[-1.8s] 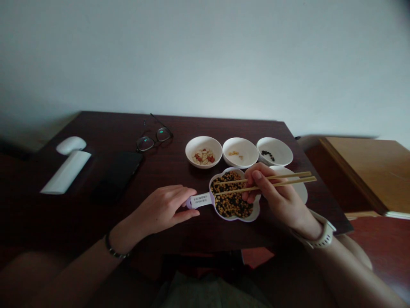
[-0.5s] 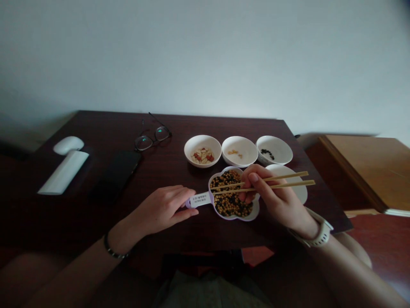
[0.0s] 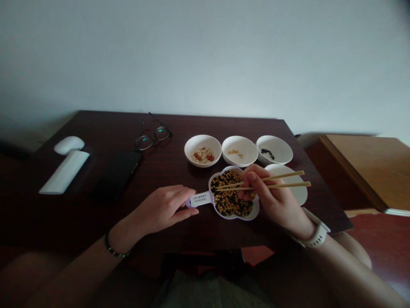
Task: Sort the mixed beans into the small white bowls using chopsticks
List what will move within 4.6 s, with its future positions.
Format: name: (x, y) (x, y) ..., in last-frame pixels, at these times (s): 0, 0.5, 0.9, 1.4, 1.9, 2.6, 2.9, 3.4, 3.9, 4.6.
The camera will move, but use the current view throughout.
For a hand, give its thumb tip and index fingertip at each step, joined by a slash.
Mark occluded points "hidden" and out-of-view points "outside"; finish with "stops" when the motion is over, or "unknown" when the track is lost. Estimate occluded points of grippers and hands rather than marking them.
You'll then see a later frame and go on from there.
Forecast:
pair of wooden chopsticks: (263, 184) (264, 185) (267, 184) (275, 182) (273, 183) (326, 157) (289, 176) (288, 175) (285, 176) (284, 177)
right hand: (248, 174)/(247, 189) (254, 172)/(253, 190) (253, 172)/(254, 191) (262, 168)/(261, 187) (263, 168)/(262, 187) (320, 139)/(311, 158) (274, 163)/(273, 182) (273, 161)/(273, 180) (271, 163)/(271, 183) (269, 165)/(267, 183)

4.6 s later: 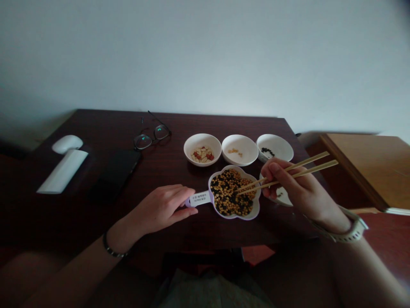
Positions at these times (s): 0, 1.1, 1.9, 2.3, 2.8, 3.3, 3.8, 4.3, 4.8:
pair of wooden chopsticks: (284, 175) (283, 177) (284, 176) (289, 177) (287, 179) (290, 179) (302, 177) (356, 145) (287, 182)
right hand: (269, 164)/(267, 182) (266, 165)/(265, 183) (269, 165)/(266, 183) (273, 164)/(269, 181) (272, 168)/(269, 184) (275, 167)/(271, 184) (289, 161)/(282, 180) (351, 128)/(342, 145) (275, 166)/(274, 186)

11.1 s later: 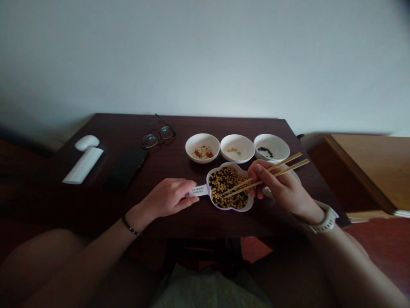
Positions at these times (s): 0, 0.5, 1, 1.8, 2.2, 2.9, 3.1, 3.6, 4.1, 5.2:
pair of wooden chopsticks: (264, 177) (264, 176) (265, 176) (309, 157) (324, 147) (278, 164) (276, 165) (276, 165) (329, 148) (277, 165)
right hand: (254, 166)/(254, 183) (253, 165)/(253, 182) (254, 166)/(254, 181) (303, 139)/(299, 156) (323, 133)/(314, 147) (268, 153)/(263, 167) (265, 155)/(260, 168) (267, 154)/(262, 168) (320, 135)/(315, 147) (266, 156)/(261, 168)

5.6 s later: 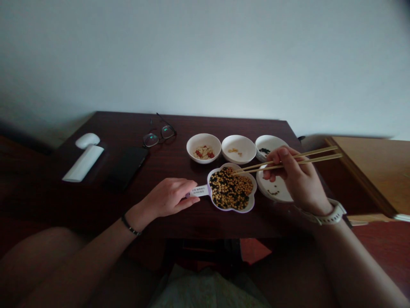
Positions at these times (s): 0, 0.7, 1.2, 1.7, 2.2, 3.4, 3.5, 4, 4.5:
pair of wooden chopsticks: (286, 163) (295, 157) (275, 166) (287, 161) (292, 157) (277, 165) (275, 166) (275, 165) (284, 163)
right hand: (281, 149)/(277, 165) (294, 142)/(284, 157) (264, 157)/(259, 168) (286, 146)/(283, 162) (291, 143)/(283, 156) (268, 154)/(264, 166) (265, 156)/(262, 167) (265, 156)/(262, 168) (273, 151)/(269, 164)

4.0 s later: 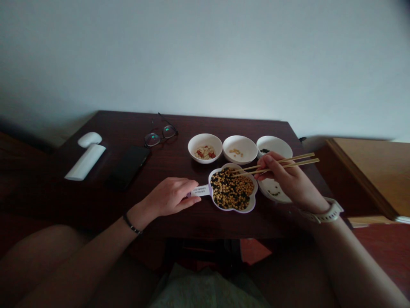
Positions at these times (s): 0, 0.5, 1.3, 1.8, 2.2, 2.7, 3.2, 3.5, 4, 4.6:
pair of wooden chopsticks: (275, 166) (284, 164) (280, 166) (285, 165) (281, 166) (285, 165) (291, 164) (297, 166) (294, 154) (303, 169)
right hand: (265, 156)/(262, 168) (274, 152)/(269, 164) (268, 153)/(265, 166) (278, 150)/(275, 164) (273, 150)/(272, 167) (275, 152)/(272, 168) (288, 146)/(288, 165) (301, 145)/(299, 166) (296, 139)/(290, 154) (284, 158)/(281, 176)

